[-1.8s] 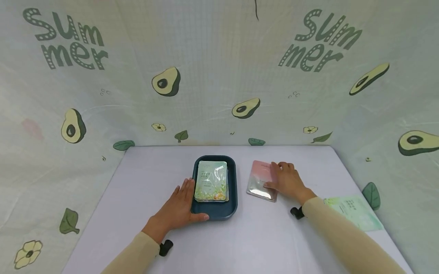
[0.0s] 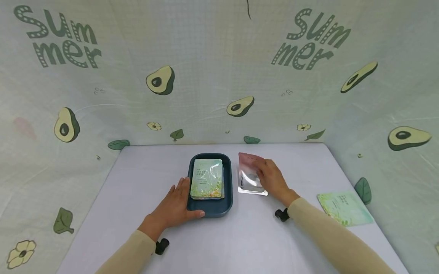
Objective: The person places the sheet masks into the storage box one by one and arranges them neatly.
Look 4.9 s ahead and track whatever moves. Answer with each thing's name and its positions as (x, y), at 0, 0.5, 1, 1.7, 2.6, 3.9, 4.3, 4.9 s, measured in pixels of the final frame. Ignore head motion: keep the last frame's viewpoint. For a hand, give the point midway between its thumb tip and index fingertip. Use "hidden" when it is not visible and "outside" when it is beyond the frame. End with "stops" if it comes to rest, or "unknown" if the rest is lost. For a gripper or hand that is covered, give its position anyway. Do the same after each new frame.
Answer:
pink and silver sheet mask packet: (252, 174) (255, 168) (250, 171) (252, 166) (235, 160) (206, 176) stops
right hand: (257, 169) (262, 161) (261, 165) (262, 158) (245, 151) (215, 168) stops

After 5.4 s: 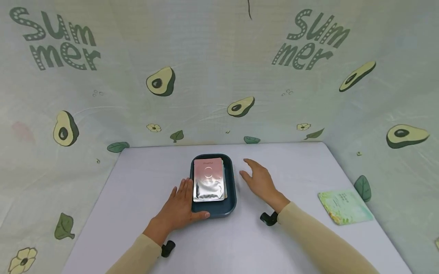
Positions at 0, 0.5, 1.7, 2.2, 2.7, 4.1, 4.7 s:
green floral sheet mask packet: (346, 207) (346, 207) (300, 185) (256, 183) (254, 182) (255, 181) (253, 178)
right hand: (244, 166) (304, 181) (282, 185) (242, 189) (254, 176) (259, 176) (258, 169)

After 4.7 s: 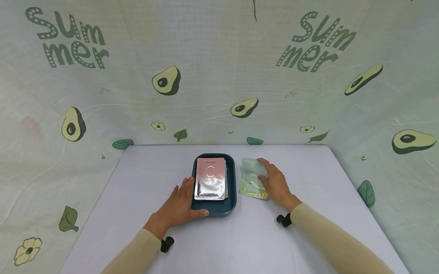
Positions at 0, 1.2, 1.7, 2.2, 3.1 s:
green floral sheet mask packet: (254, 179) (255, 174) (253, 170) (249, 166) (214, 174)
right hand: (261, 170) (264, 164) (262, 160) (257, 154) (222, 162)

